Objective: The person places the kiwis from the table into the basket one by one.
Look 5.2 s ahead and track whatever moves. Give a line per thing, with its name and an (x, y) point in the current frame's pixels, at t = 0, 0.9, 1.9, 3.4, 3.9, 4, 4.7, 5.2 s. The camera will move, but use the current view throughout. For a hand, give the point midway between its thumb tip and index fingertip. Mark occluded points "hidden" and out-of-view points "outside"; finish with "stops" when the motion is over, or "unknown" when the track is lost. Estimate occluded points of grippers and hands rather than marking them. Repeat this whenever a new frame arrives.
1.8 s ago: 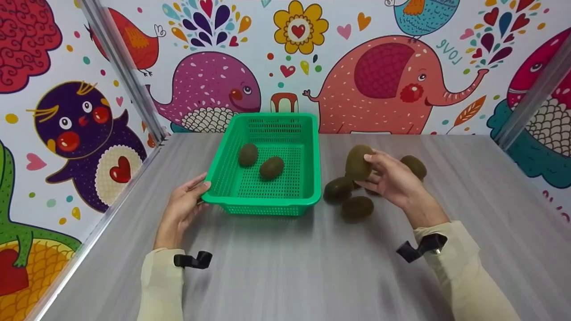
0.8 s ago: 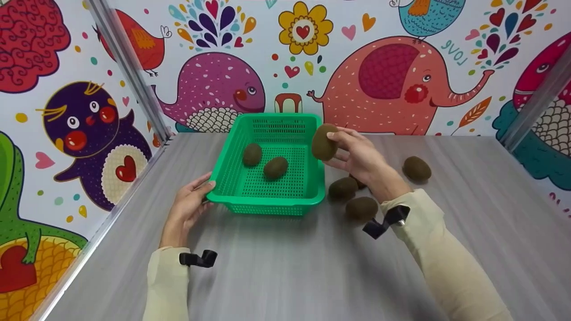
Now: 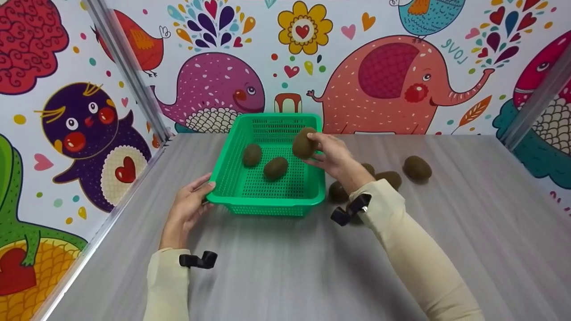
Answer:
brown kiwi: (305, 144) (288, 152) (280, 189) stops
right hand: (309, 137) (294, 148) (299, 151) (341, 172) (351, 183) (352, 185) (359, 195) (359, 200)

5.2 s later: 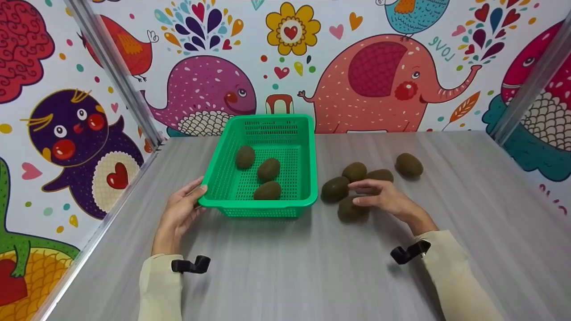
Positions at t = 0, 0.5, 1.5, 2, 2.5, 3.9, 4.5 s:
brown kiwi: (353, 208) (354, 208) (354, 204) (352, 194) (347, 191) (311, 164) (288, 153)
right hand: (351, 199) (351, 207) (350, 206) (349, 195) (347, 190) (314, 158) (288, 147)

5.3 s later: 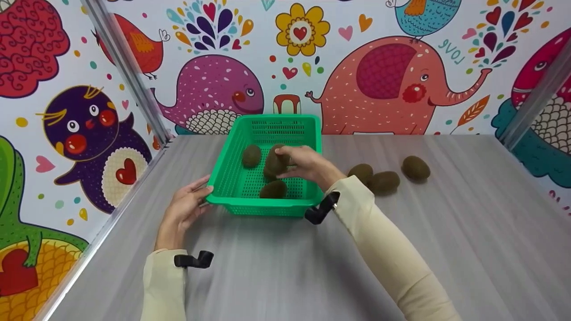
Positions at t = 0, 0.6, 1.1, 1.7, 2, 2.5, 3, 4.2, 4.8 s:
brown kiwi: (277, 160) (273, 169) (271, 173) (255, 178) stops
right hand: (277, 154) (271, 164) (277, 168) (280, 166) (280, 165) (289, 173) (310, 171) (376, 151) (394, 160)

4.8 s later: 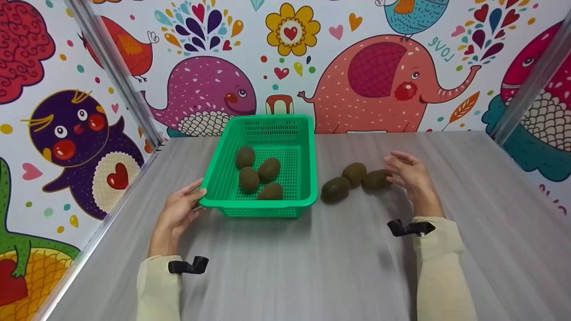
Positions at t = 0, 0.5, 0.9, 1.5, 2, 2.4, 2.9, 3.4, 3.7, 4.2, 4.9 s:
brown kiwi: (377, 181) (377, 181) (376, 182) (376, 181) (378, 179) (380, 171) (376, 165) (372, 162) (369, 159) (364, 156) (349, 151)
right hand: (387, 158) (391, 169) (389, 175) (383, 180) (378, 174) (383, 169) (378, 164) (377, 160) (375, 157) (370, 153) (355, 147)

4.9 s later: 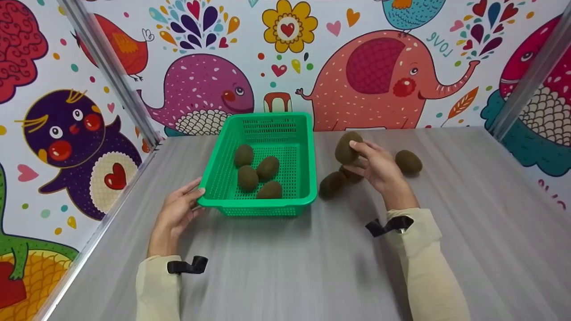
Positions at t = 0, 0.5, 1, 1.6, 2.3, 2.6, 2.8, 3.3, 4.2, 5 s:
brown kiwi: (348, 148) (335, 132) (319, 125) (294, 126) (278, 138) (278, 145) (276, 146) (262, 147) stops
right hand: (354, 145) (339, 127) (323, 121) (295, 122) (282, 134) (282, 141) (282, 144) (280, 148) (278, 142) (297, 143)

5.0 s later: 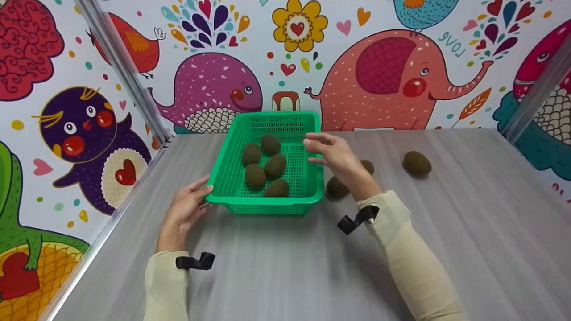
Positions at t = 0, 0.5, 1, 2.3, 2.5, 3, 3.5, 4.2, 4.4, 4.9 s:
brown kiwi: (337, 186) (337, 186) (337, 186) (339, 186) (338, 185) (338, 183) (338, 184) (337, 176) (338, 172) (338, 156)
right hand: (306, 142) (330, 146) (345, 154) (348, 180) (348, 181) (340, 184) (343, 183) (340, 174) (342, 170) (340, 153)

